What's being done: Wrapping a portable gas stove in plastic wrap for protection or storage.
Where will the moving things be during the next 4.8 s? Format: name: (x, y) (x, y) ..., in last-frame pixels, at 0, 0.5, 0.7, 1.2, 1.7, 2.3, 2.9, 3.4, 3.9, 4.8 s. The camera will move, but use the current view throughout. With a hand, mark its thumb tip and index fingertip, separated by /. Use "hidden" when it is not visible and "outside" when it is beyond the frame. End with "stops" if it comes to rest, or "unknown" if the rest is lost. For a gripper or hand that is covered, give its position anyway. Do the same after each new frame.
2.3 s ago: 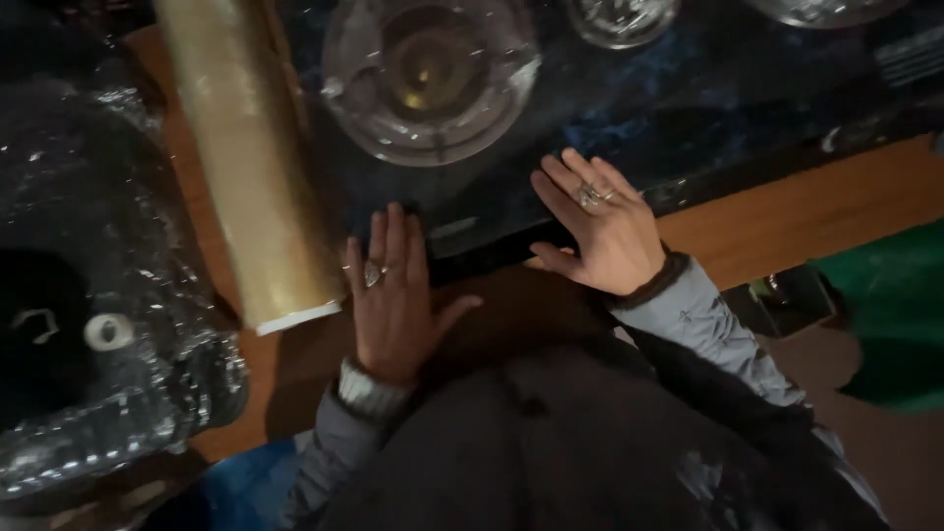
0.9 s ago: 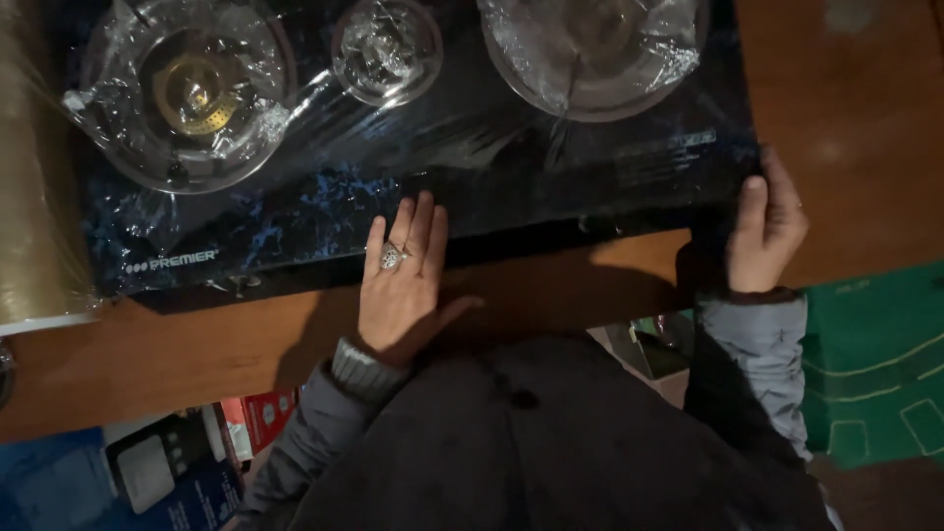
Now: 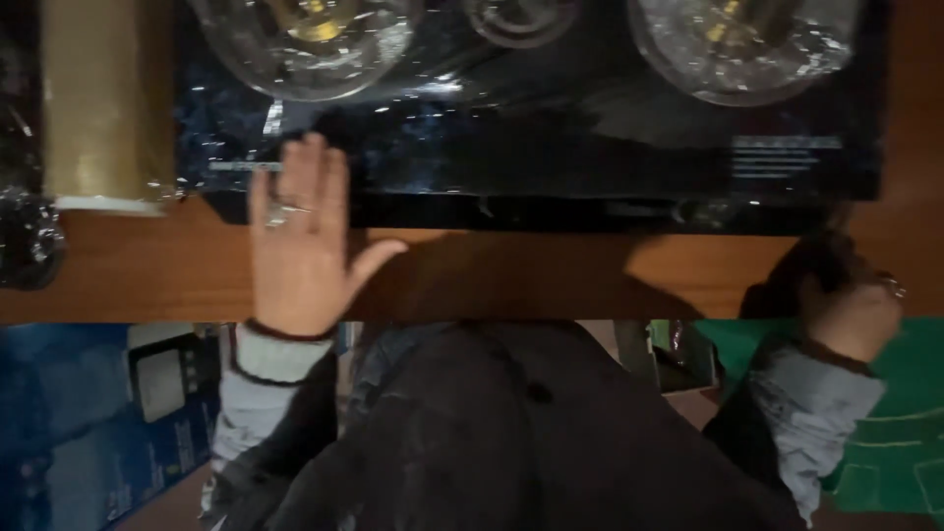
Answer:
roll of clear plastic wrap: (106, 96) (106, 96) (148, 97) (79, 89) (75, 74) (78, 72) (77, 77) (79, 77) (80, 77) (89, 83)
blue-handled scissors: hidden hidden hidden (419, 339) (311, 291) (306, 282) (285, 275) (307, 285) (264, 254) (214, 219)
left hand: (403, 247)/(330, 154) (231, 160)/(148, 82) (202, 138)/(120, 56) (192, 172)/(124, 85) (171, 163)/(132, 87) (174, 169)/(136, 90) (191, 207)/(133, 87) (196, 203)/(132, 87) (197, 212)/(133, 87) (200, 215)/(136, 88)

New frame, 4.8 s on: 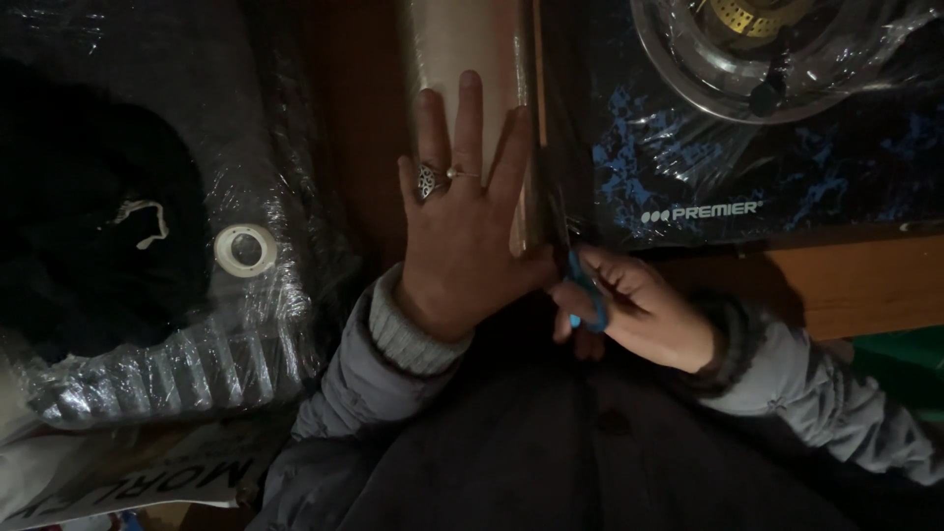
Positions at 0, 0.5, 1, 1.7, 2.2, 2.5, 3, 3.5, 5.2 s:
roll of clear plastic wrap: (474, 112) (472, 111) (469, 112) (465, 105) (472, 100) (469, 94) (471, 89) (471, 85) (483, 61)
blue-handled scissors: (572, 258) (571, 241) (571, 213) (568, 170) (571, 133) (569, 103) (574, 62) (566, 21) hidden
left hand: (556, 255)/(518, 111) (564, 242)/(517, 109) (563, 233)/(511, 110) (541, 254)/(511, 120) (538, 255)/(517, 122) (542, 266)/(516, 123) (545, 266)/(521, 126) (544, 263)/(519, 127) (540, 260)/(529, 129)
right hand: (560, 293)/(562, 300) (559, 273)/(557, 281) (560, 238)/(553, 239) (555, 185)/(553, 198) (558, 147)/(558, 164) (553, 116)/(553, 139) (551, 71)/(557, 102) (548, 36)/(551, 58) unknown

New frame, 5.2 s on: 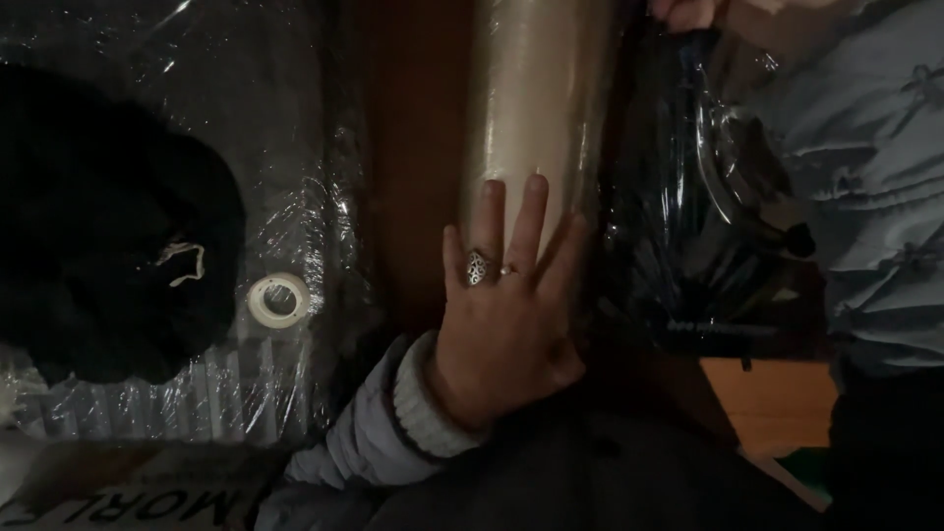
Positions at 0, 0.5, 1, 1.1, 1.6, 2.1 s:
roll of clear plastic wrap: (538, 150) (540, 147) (513, 161) (497, 162) (443, 177) (443, 177)
left hand: (565, 337)/(573, 217) (585, 340)/(577, 219) (583, 307)/(522, 208) (557, 312)/(488, 205) (589, 409)/(573, 328) (570, 401)/(545, 384)

